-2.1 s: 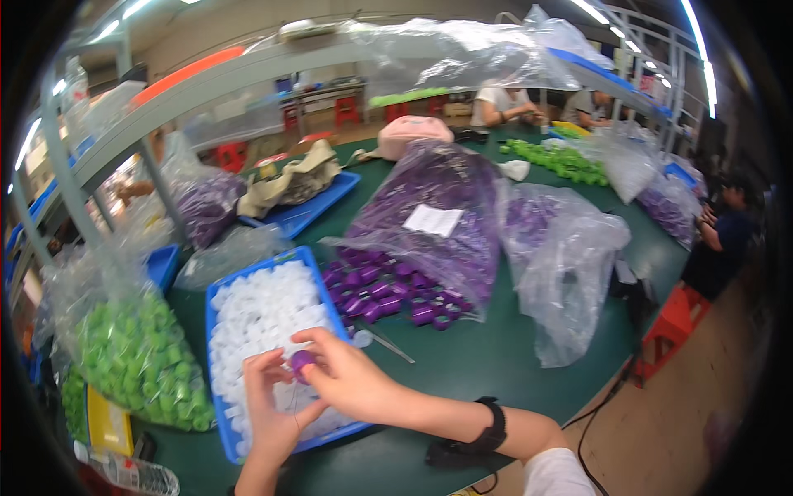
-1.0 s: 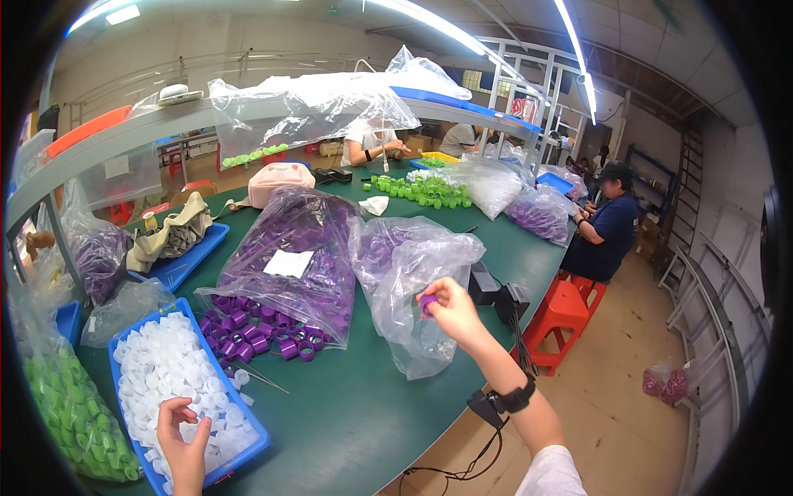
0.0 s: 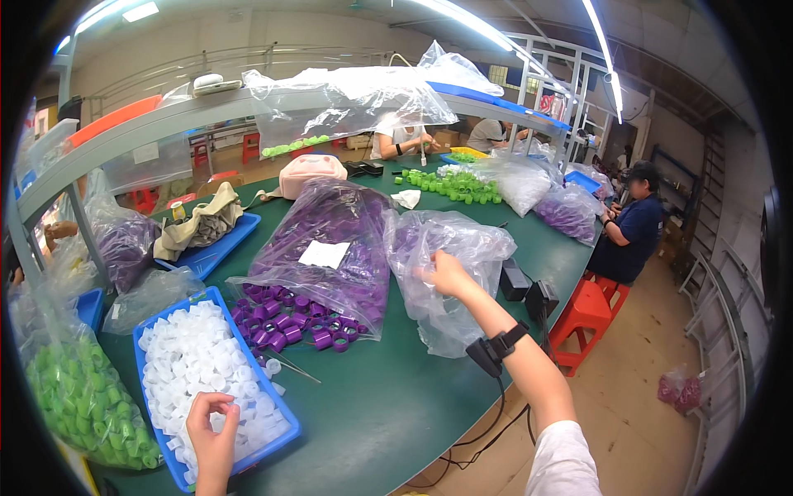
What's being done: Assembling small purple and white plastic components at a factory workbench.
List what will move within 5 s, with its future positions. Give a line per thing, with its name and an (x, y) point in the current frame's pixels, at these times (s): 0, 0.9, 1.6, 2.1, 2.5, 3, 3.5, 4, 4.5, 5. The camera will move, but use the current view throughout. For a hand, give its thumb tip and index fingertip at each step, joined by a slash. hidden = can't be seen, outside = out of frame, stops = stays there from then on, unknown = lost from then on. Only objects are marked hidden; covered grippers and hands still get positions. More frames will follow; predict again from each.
purple cap with wires: hidden hidden hidden (267, 422) (260, 416) (256, 429) (262, 442) (272, 427) (272, 428) (272, 437)
white plastic insert: hidden hidden hidden (260, 444) (251, 442) (258, 451) (261, 460) (275, 456) (233, 422) (242, 432)
left hand: (235, 411)/(230, 404) (266, 433)/(267, 419) (244, 407)/(245, 398) (249, 408)/(276, 417) (236, 403)/(271, 430) (247, 407)/(276, 443) (259, 415)/(275, 460) (267, 419)/(297, 442) (217, 415)/(237, 407) (226, 438)/(247, 418)
right hand: (414, 272)/(431, 262) (349, 353)/(338, 342) (287, 402)/(279, 394) (271, 448)/(248, 441) (271, 424)/(229, 377) (257, 422)/(238, 405) (256, 424)/(247, 414) (262, 417)/(255, 414) (277, 440)/(271, 433) (280, 450)/(275, 443)

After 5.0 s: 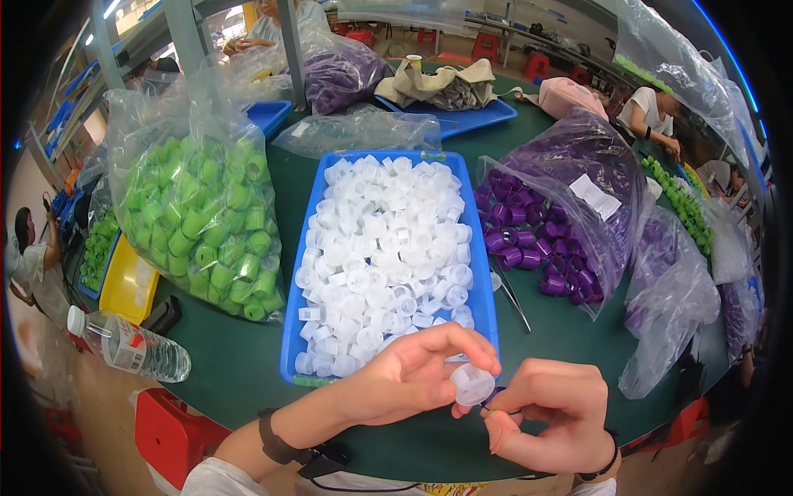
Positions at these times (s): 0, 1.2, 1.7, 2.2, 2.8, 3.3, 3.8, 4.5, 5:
purple cap with wires: (494, 399) hidden hidden hidden (473, 400) (471, 412) (469, 402) (465, 390) (442, 351)
white plastic insert: (472, 384) (471, 387) (473, 383) (473, 386) (466, 371) (471, 379) (469, 366) (482, 363) (443, 328)
left hand: (448, 388)/(481, 362) (457, 419)/(479, 369) (462, 411)/(481, 367) (461, 419)/(475, 369) (456, 401)/(463, 347) (460, 405)/(480, 360) (468, 395)/(460, 338) (464, 360)/(465, 356) (428, 325)/(430, 322)
right hand: (491, 419)/(495, 411) (488, 414)/(495, 415) (489, 407)/(494, 407) (486, 410)/(492, 408) (486, 391)/(495, 378) (481, 402)/(494, 374) (487, 390)/(507, 359) (490, 376)/(516, 355) (525, 342)/(522, 324)

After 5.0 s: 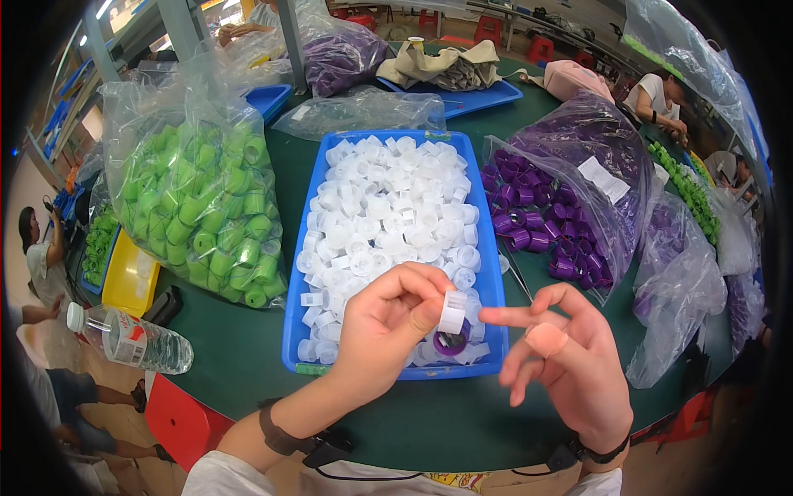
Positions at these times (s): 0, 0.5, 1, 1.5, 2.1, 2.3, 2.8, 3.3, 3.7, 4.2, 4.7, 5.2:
purple cap with wires: (451, 337) (458, 368) (481, 378) (496, 399) (505, 396) (504, 398) (500, 404) (501, 401) (495, 388) (502, 363) (510, 362) (502, 363)
white plastic insert: (452, 312) (450, 311) (451, 301) (465, 319) (478, 335) (479, 335) (478, 338) (478, 342) (483, 334) (479, 327) (482, 330) (485, 337)
left hand: (436, 309)/(439, 305) (445, 304)/(439, 305) (428, 280)/(446, 291) (440, 308)/(456, 302) (463, 337)/(465, 303) (463, 342)/(466, 308) (460, 334)/(486, 309) (460, 343)/(484, 315) (473, 355)/(482, 312) (475, 346)/(477, 303) (479, 350)/(480, 308) (481, 364)/(486, 310)
right hand: (539, 328)/(535, 309) (456, 371)/(458, 345) (479, 359)/(477, 351) (484, 373)/(477, 378) (495, 370)/(494, 375) (495, 371)/(491, 382) (489, 379)/(483, 384) (492, 375)/(485, 380) (486, 364)/(488, 367) (514, 317)/(507, 335) (511, 329)/(509, 336) (496, 334)/(504, 328)

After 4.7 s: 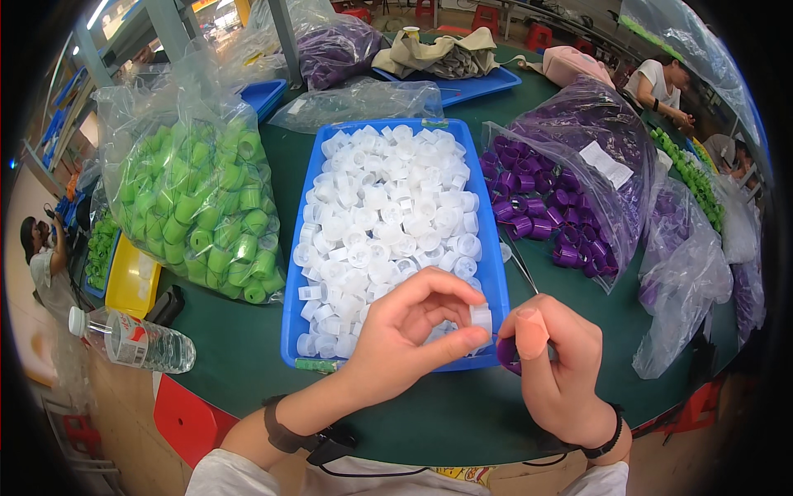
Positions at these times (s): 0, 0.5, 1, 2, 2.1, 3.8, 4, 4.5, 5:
purple cap with wires: (511, 353) (502, 355) (524, 376) (493, 339) (491, 343) (495, 362) (497, 366) (497, 372) (486, 362)
white plastic insert: (481, 321) (484, 328) (503, 346) (507, 356) (509, 356) (513, 378) (514, 383) (512, 386) (498, 375)
left hand: (478, 342)/(479, 298) (481, 356)/(485, 300) (415, 305)/(482, 279) (480, 346)/(510, 316) (477, 341)/(509, 317) (466, 354)/(507, 335) (468, 355)/(510, 337) (473, 361)/(508, 344) (458, 350)/(499, 341)
right hand: (511, 319)/(510, 327) (496, 325)/(504, 318) (458, 443)/(522, 339) (489, 383)/(519, 324) (494, 384)/(520, 321) (518, 382)/(531, 352) (527, 379)/(534, 358) (523, 380)/(533, 367) (501, 368)/(519, 337)

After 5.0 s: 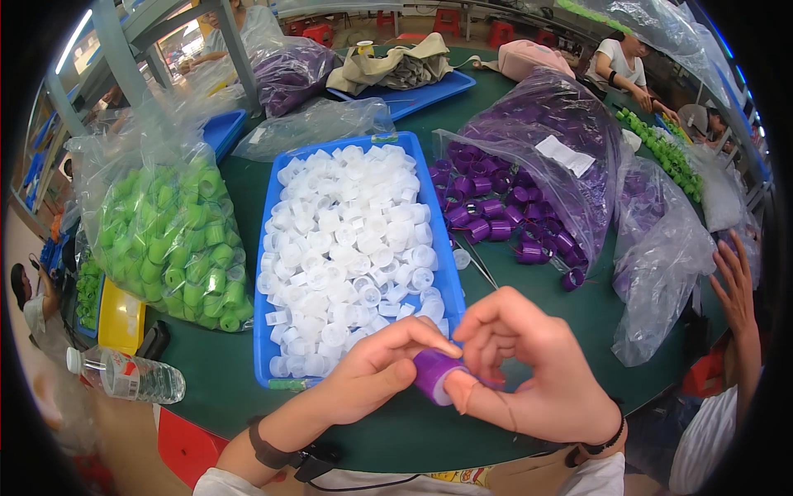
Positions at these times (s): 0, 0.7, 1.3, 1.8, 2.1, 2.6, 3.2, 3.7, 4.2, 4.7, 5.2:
purple cap with wires: (435, 373) (433, 370) (432, 370) (427, 378) (415, 360) (421, 369) (422, 351) (442, 350) (437, 360) stops
left hand: (403, 364)/(453, 351) (401, 362)/(447, 347) (395, 355)/(447, 345) (397, 360)/(442, 350) (380, 338)/(428, 333) (385, 351)/(425, 332) (403, 365)/(413, 322) (438, 388)/(456, 327) (434, 376)/(433, 343) (433, 373)/(434, 339) (432, 369)/(436, 341)
right hand: (448, 379)/(465, 347) (437, 382)/(419, 340) (442, 390)/(412, 335) (428, 402)/(403, 353) (422, 370)/(393, 323) (427, 382)/(394, 343) (435, 355)/(410, 319) (441, 367)/(436, 314) (436, 379)/(417, 332) (443, 365)/(421, 327) (443, 364)/(418, 330)

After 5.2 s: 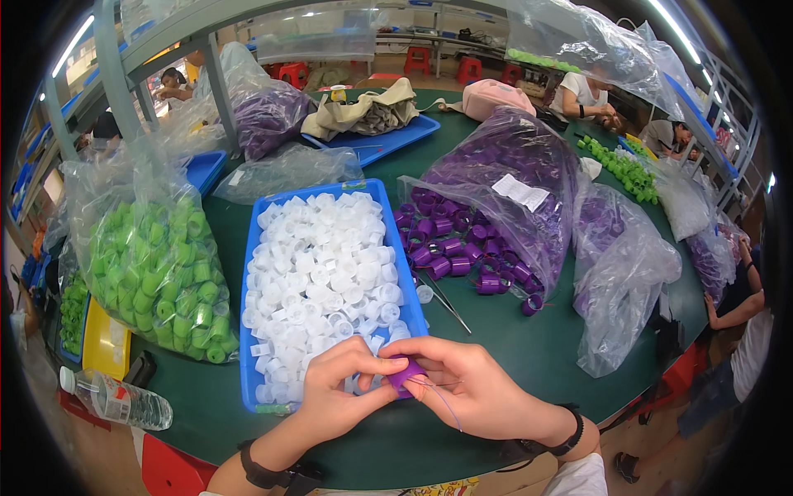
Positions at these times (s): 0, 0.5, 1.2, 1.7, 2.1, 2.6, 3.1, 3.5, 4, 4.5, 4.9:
purple cap with wires: (406, 377) (400, 369) (417, 359) (653, 284) hidden hidden hidden hidden hidden hidden hidden
purple cap with wires: hidden hidden hidden hidden hidden hidden hidden hidden hidden (433, 279) (396, 337)
left hand: (402, 390)/(402, 363) (398, 385)/(398, 362) (409, 393)/(406, 350) (394, 377)/(393, 340) (398, 376)/(399, 347) (398, 378)/(401, 353) (393, 372)/(402, 360) (396, 361)/(405, 356) (397, 362)/(406, 355) (395, 356)/(397, 328) (381, 340)/(392, 321)
right hand: (409, 382)/(386, 355) (403, 375)/(383, 349) (428, 372)/(407, 339) (655, 282)/(658, 276) (611, 290)/(614, 283) (614, 290)/(611, 280) (526, 325)/(534, 330) (464, 286)/(450, 282) (444, 286)/(440, 275) (444, 297)/(447, 273) (412, 360)/(408, 332)

